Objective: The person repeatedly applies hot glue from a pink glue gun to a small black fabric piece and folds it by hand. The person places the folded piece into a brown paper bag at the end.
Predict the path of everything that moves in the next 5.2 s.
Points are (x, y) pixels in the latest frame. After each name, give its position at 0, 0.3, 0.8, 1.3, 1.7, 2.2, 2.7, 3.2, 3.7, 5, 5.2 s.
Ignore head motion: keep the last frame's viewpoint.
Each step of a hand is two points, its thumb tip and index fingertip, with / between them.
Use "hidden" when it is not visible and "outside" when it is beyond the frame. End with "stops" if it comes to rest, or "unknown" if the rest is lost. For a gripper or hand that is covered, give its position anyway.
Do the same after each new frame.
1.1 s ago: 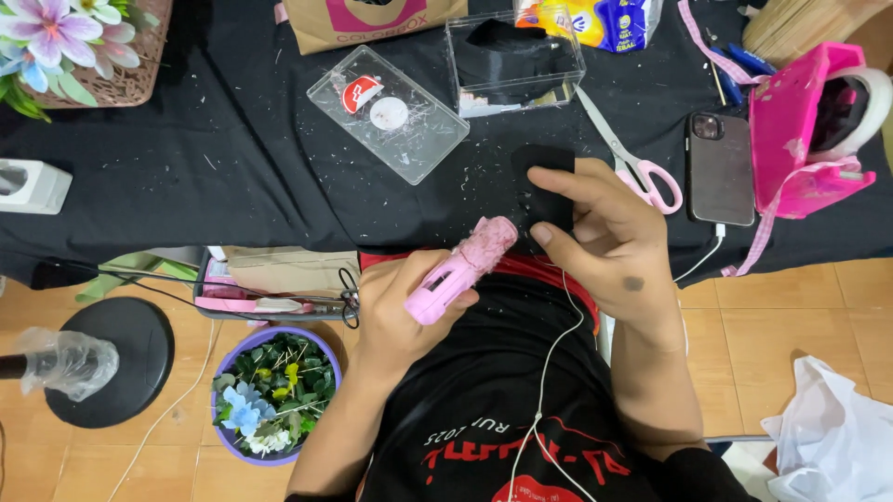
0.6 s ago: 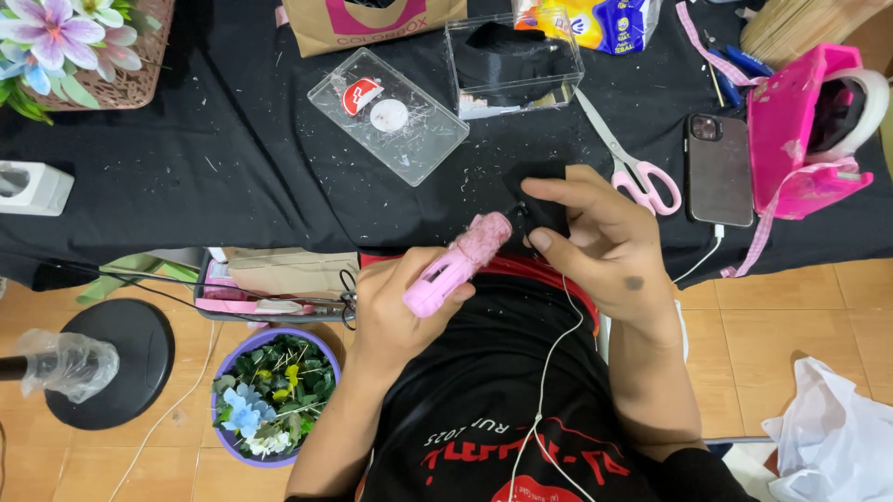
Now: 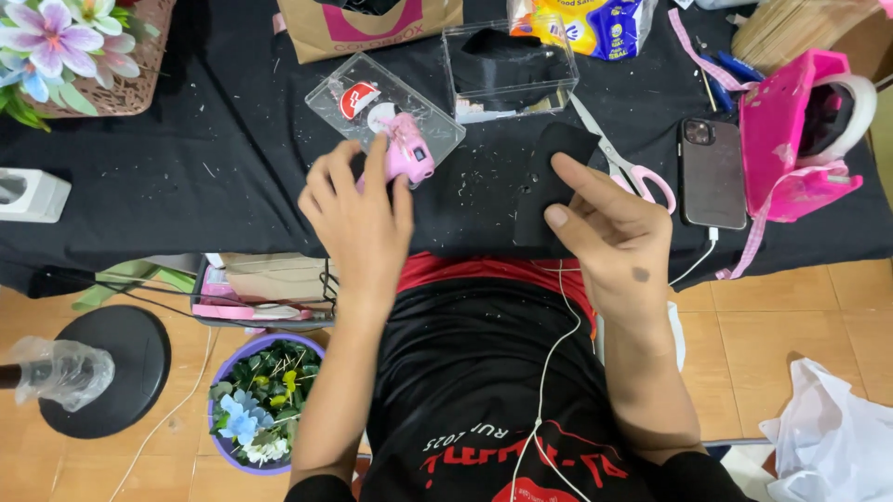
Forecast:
small black fabric piece: (547, 179) (540, 182) (561, 182) (563, 185) (562, 193) (552, 194) (547, 200) (541, 192) (545, 174) (511, 223) (533, 214)
left hand: (403, 180)/(387, 143) (515, 240)/(529, 233) (529, 232)/(515, 219) (537, 224)/(532, 211) (537, 250)/(533, 237) (529, 236)/(517, 231) (530, 240)/(468, 172) (525, 237)/(472, 153) (515, 239)/(453, 146) (526, 235)/(534, 155) (528, 231)/(471, 112)
right hand: (555, 217)/(568, 166) (540, 214)/(556, 165) (541, 216)/(568, 171) (538, 221)/(562, 180) (554, 217)/(575, 176) (539, 228)/(556, 193) (535, 238)/(544, 200) (532, 233)/(545, 191) (527, 220)/(556, 165) (523, 251)/(553, 229) (547, 232)/(593, 203)

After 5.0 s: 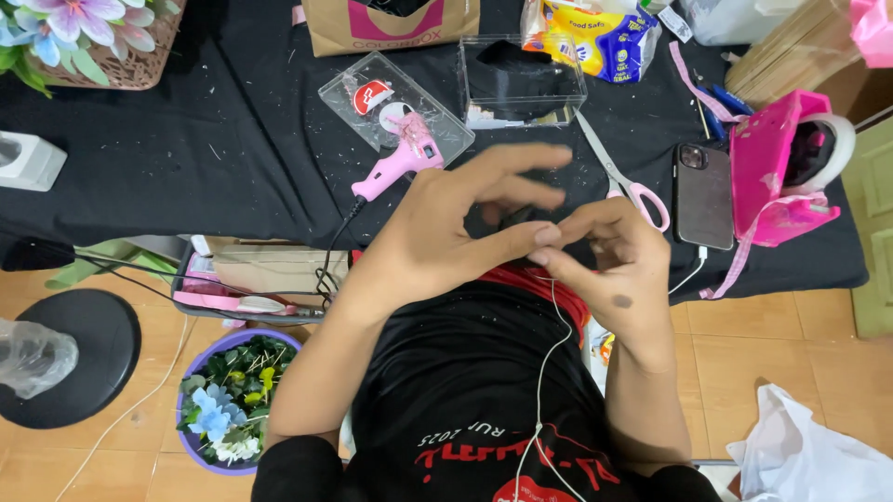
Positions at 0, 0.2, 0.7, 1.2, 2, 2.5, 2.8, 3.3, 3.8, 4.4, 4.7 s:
small black fabric piece: (527, 223) (550, 216) (558, 223) (553, 215) (557, 216) (558, 230) (571, 223) (546, 221) (540, 231) (533, 212) hidden
left hand: (548, 232)/(560, 158) (550, 228)/(503, 112) (546, 232)/(502, 146) (546, 224)/(512, 147) (551, 230)/(523, 134) (552, 247)/(555, 148) (563, 256)/(546, 141) (529, 247)/(526, 173) (535, 253)/(522, 266) (513, 228)/(505, 200) (445, 57)/(452, 49)
right hand: (533, 252)/(564, 233) (557, 236)/(605, 210) (564, 242)/(609, 212) (573, 238)/(606, 206) (563, 236)/(583, 244) (559, 248)/(570, 218) (577, 230)/(593, 237) (557, 238)/(556, 234) (536, 251)/(539, 251) (535, 228)/(536, 228) (542, 231)/(560, 175)

